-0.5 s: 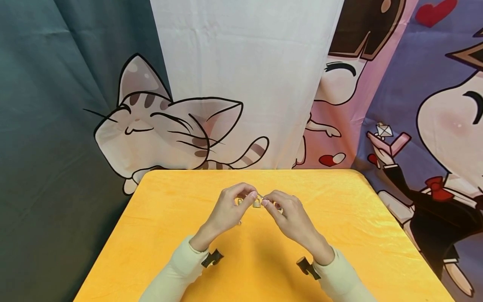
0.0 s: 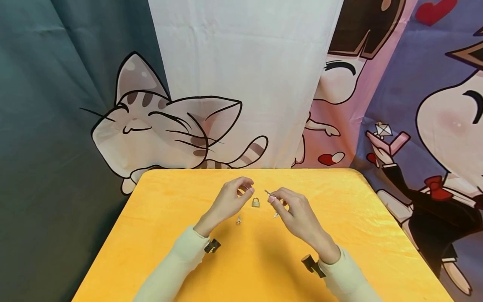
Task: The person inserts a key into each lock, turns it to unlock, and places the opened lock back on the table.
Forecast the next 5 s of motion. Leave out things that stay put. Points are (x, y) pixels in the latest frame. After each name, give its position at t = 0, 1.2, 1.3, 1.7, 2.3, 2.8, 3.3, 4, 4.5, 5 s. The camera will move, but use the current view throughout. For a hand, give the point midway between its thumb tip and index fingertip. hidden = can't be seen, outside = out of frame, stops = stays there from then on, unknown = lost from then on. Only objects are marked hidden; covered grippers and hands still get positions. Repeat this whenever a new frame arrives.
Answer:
larger brass padlock: (256, 203) (256, 203) (256, 203) (259, 202) (259, 202) (262, 202) (264, 198) (268, 185) (265, 179) (260, 181)
silver keys on a ring: (269, 195) (279, 193) (279, 193) (280, 194) (279, 196) (280, 195) (283, 195) (285, 191) (283, 191) (275, 192)
left hand: (254, 188) (256, 202) (255, 204) (254, 204) (256, 204) (259, 207) (263, 203) (268, 186) (264, 182) (258, 183)
right hand: (268, 202) (278, 201) (278, 202) (278, 202) (278, 204) (279, 205) (282, 202) (285, 200) (283, 199) (275, 200)

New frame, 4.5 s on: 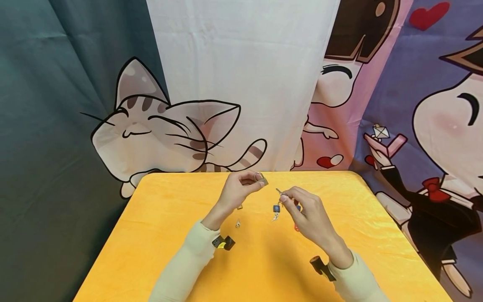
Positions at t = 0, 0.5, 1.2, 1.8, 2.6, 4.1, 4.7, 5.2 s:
larger brass padlock: (262, 180) (256, 182) (253, 188) (256, 193) (261, 194) (260, 197) (258, 199) (260, 203)
silver keys on a ring: (281, 193) (273, 194) (261, 198) (264, 201) (267, 202) (264, 206) (259, 210) (256, 209)
left hand: (263, 185) (256, 185) (251, 192) (256, 197) (260, 198) (260, 200) (260, 202) (261, 206)
right hand: (281, 201) (273, 202) (262, 206) (263, 208) (266, 209) (262, 209) (269, 200) (264, 203)

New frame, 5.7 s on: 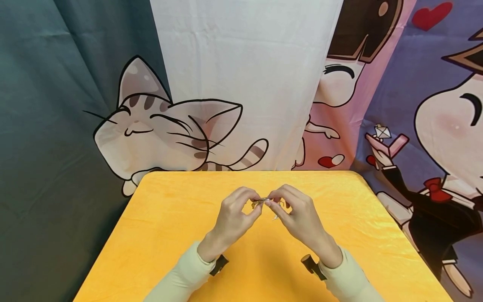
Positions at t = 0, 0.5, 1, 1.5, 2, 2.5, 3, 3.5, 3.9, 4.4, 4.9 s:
silver keys on a ring: (255, 206) hidden hidden hidden hidden (252, 211) (260, 213) stops
right hand: (267, 203) (270, 201) (273, 197) (270, 201) (272, 193) (272, 194) (275, 202) (271, 211) (270, 214) (270, 215) (272, 212)

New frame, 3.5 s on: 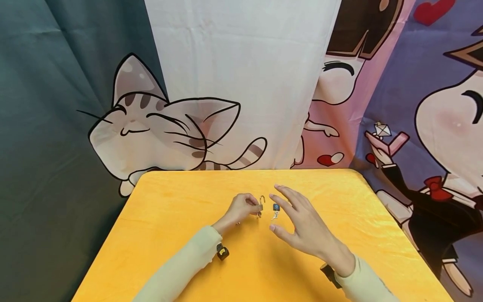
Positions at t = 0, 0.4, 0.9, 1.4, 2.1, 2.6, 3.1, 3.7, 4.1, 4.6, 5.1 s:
left hand: (260, 208) (261, 209) (257, 207) (260, 196) (245, 192) (232, 195) (227, 197) (226, 200) stops
right hand: (270, 212) (268, 216) (268, 217) (270, 213) (266, 197) (247, 194) (239, 213) (236, 225) stops

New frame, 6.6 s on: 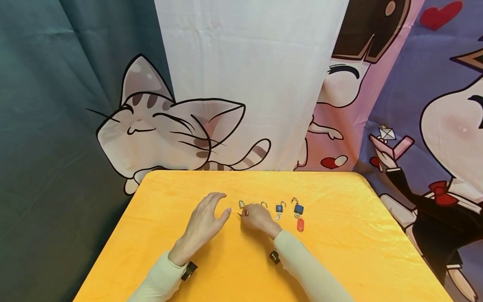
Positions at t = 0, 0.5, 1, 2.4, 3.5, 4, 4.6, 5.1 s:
small silver key: (241, 216) (250, 201) (262, 188) (263, 203) (259, 207) (261, 203) (270, 202) (275, 202)
left hand: (228, 204) (228, 203) (233, 199) (256, 203) (257, 207) (252, 198) (242, 185) (241, 196)
right hand: (243, 219) (251, 206) (263, 193) (267, 209) (260, 213) (262, 210) (271, 209) (277, 211)

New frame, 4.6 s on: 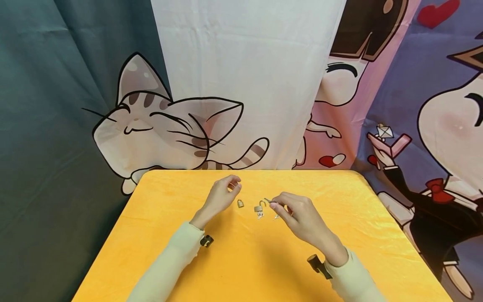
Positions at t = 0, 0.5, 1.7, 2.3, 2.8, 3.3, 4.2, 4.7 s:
small brass padlock: (241, 203) (241, 203) (241, 203) (246, 187) (252, 183) (255, 184) (253, 196) (255, 199)
left hand: (241, 184) (240, 195) (241, 206) (249, 190) (254, 184) (256, 186) (254, 197) (256, 200)

